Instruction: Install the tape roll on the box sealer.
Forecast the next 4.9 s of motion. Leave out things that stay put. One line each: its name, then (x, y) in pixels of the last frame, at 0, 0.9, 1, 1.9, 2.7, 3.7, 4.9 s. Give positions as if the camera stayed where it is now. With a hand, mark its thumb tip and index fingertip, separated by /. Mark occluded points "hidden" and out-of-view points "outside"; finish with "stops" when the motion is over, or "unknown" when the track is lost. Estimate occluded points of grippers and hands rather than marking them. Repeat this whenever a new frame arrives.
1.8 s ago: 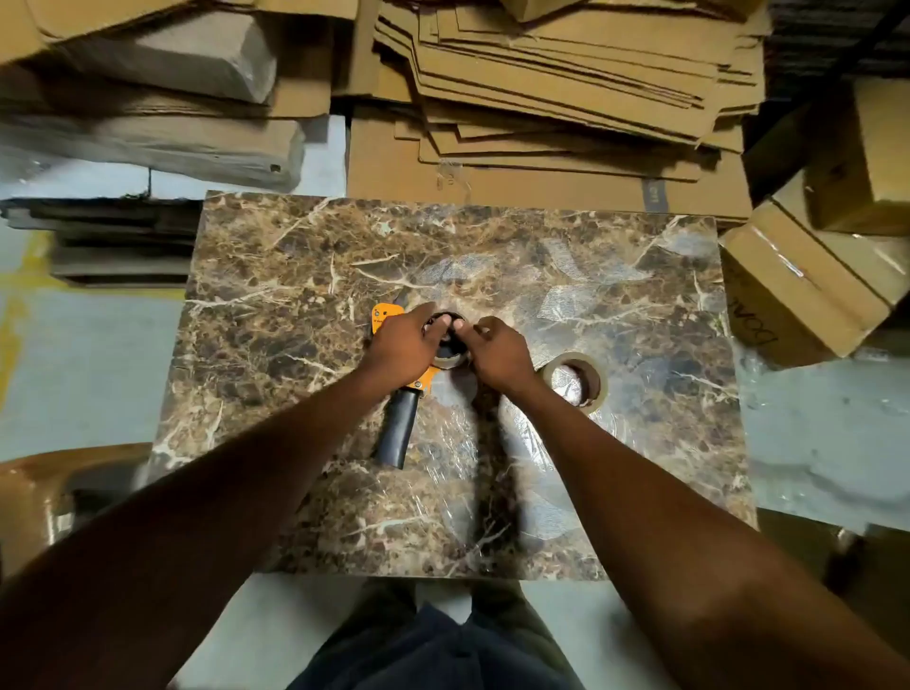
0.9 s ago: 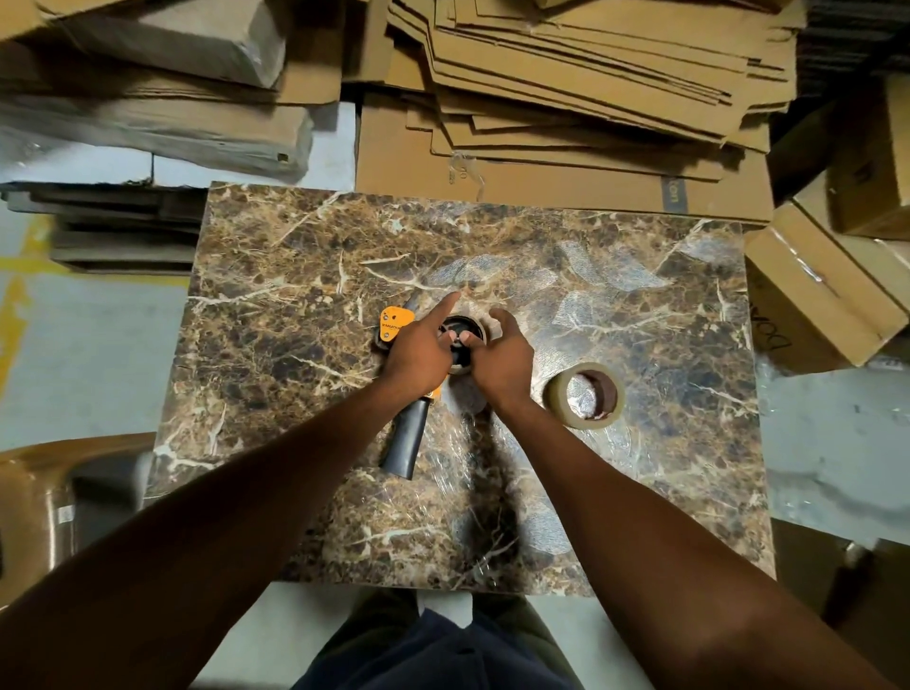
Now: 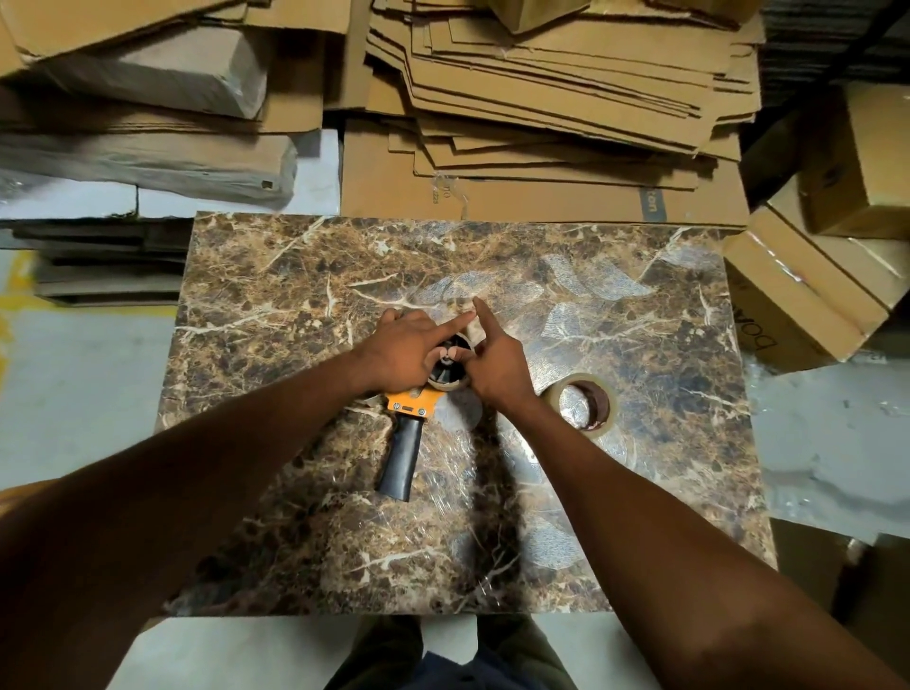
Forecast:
empty cardboard tape core: (449, 359) (449, 361) (450, 358) (470, 343) (546, 352) stops
tan packing tape roll: (579, 405) (579, 405) (579, 405) (579, 405) (579, 405) (578, 429) (452, 373)
left hand: (440, 348)/(468, 305) (447, 351)/(456, 305) (446, 353)/(458, 305) (476, 309)/(470, 305) (545, 338)/(550, 309) (570, 414)/(535, 419) (437, 348)/(418, 296)
right hand: (456, 348)/(481, 297) (451, 350)/(484, 341) (456, 352)/(490, 335) (487, 315)/(509, 297) (560, 334)/(570, 320) (600, 426)/(586, 387) (474, 350)/(466, 328)

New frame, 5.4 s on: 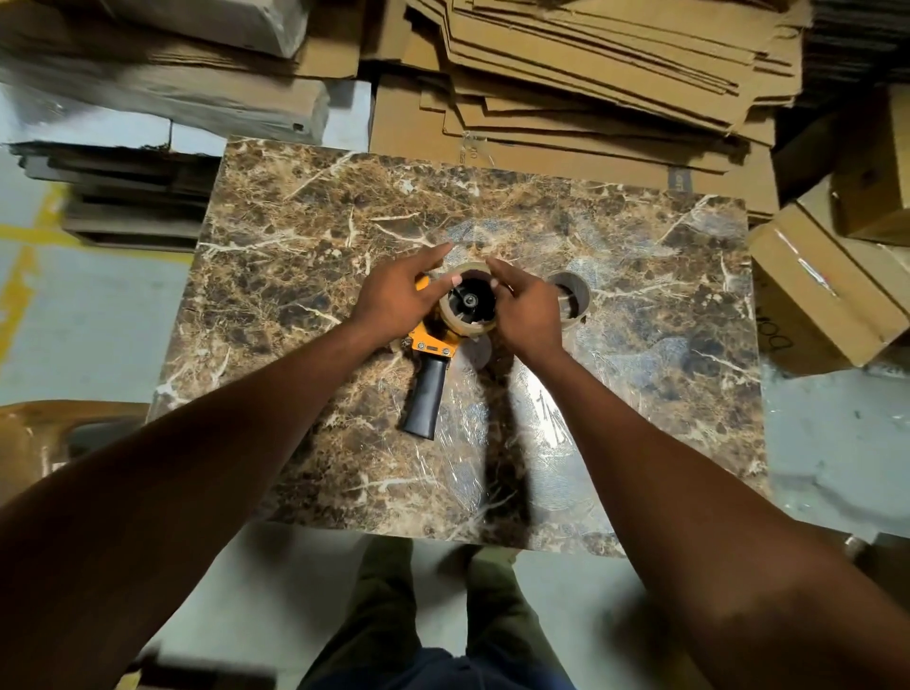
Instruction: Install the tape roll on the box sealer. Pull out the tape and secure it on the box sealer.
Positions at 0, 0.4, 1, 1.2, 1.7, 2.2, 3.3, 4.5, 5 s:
left hand: (458, 277)/(449, 244) (452, 277)/(462, 254) (461, 309)/(464, 257) (457, 311)/(460, 259) (460, 317)/(460, 264) (446, 298)/(446, 257) (445, 330)/(438, 329) (407, 319)/(397, 320) (393, 329)/(390, 327)
right hand: (493, 285)/(488, 269) (485, 276)/(484, 270) (463, 315)/(487, 254) (461, 314)/(485, 256) (461, 322)/(486, 263) (465, 312)/(489, 270) (454, 332)/(463, 269) (460, 323)/(477, 274) (469, 324)/(463, 287)

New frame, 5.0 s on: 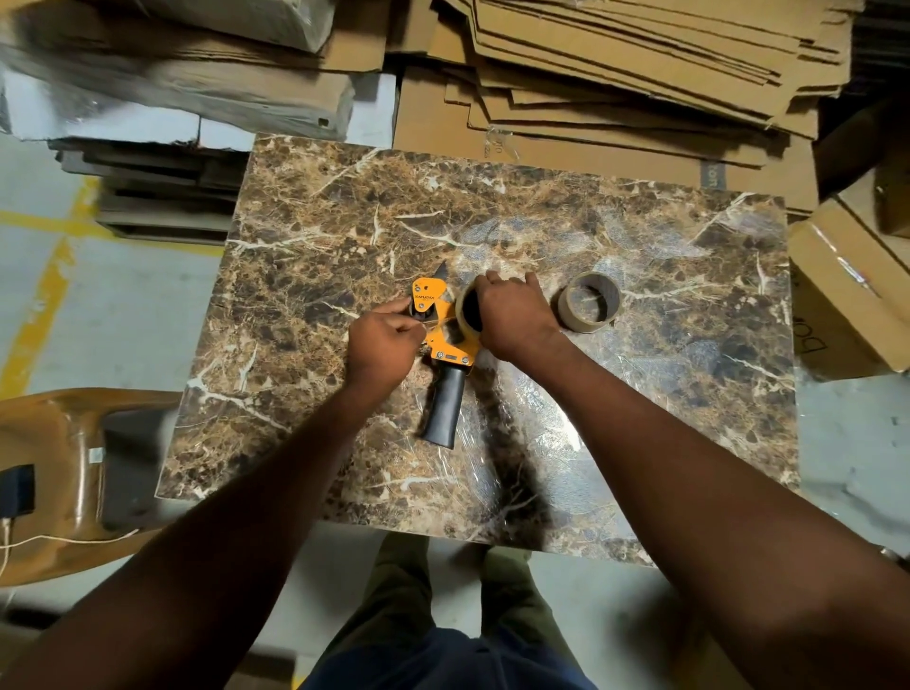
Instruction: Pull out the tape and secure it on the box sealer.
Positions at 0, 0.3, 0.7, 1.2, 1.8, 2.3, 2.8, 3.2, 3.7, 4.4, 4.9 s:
orange and black tape dispenser: (452, 341) (450, 342) (440, 342) (430, 342) (425, 340) (423, 337) (433, 340) (430, 342) (428, 323) (437, 341) (436, 341)
tan packing tape roll: (485, 309) (484, 310) (475, 317) (478, 310) (478, 310) (478, 310) (477, 315) (463, 299) (428, 291) (429, 317) (427, 318)
left hand: (417, 329)/(414, 327) (408, 329)/(408, 327) (373, 332)/(375, 325) (378, 314)/(380, 310) (384, 305)/(394, 295) (388, 295)/(393, 304) (402, 289)/(402, 300) (389, 316)/(392, 319) (400, 264)/(407, 260) (404, 298)/(416, 292) (399, 308)/(414, 297)
right hand: (494, 326)/(488, 287) (496, 335)/(478, 285) (502, 328)/(457, 289) (393, 353)/(420, 275) (397, 343)/(413, 276) (403, 336)/(429, 283) (398, 379)/(406, 385) (414, 386)/(425, 388) (442, 360)/(460, 369) (454, 370)/(472, 373) (456, 369)/(476, 372)

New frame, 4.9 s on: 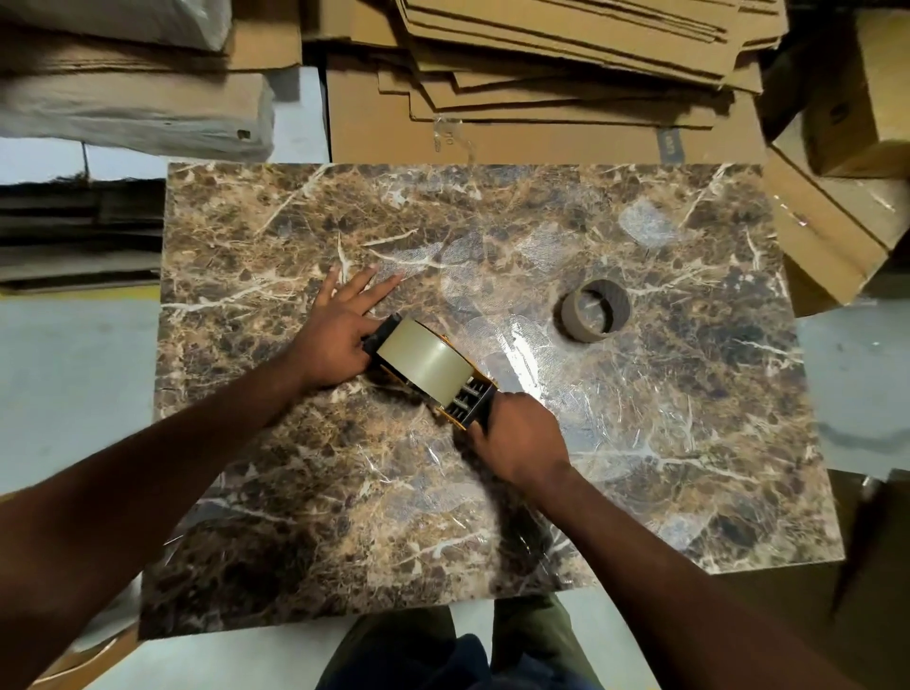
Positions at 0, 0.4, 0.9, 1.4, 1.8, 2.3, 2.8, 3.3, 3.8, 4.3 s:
orange and black tape dispenser: (441, 384) (443, 389) (489, 420) (511, 438) (505, 431) (521, 451) (591, 515) (549, 426) (501, 364) (489, 357)
tan packing tape roll: (425, 360) (428, 366) (476, 399) (494, 410) (477, 401) (491, 421) (563, 484) (532, 363) (508, 302) (493, 304)
left hand: (390, 352)/(402, 333) (378, 362)/(387, 330) (407, 368)/(409, 319) (441, 378)/(411, 327) (445, 388)/(412, 323) (447, 384)/(412, 323) (449, 386)/(415, 323) (482, 332)/(484, 304) (461, 298)/(460, 299) (449, 312)/(443, 337)
right hand: (471, 413)/(491, 409) (475, 421)/(493, 417) (517, 455)/(534, 454) (543, 477)/(562, 481) (561, 469)/(560, 469) (580, 483)/(577, 469) (657, 546)/(655, 537) (574, 460)/(605, 468) (507, 403)/(543, 416) (511, 392)/(539, 392)

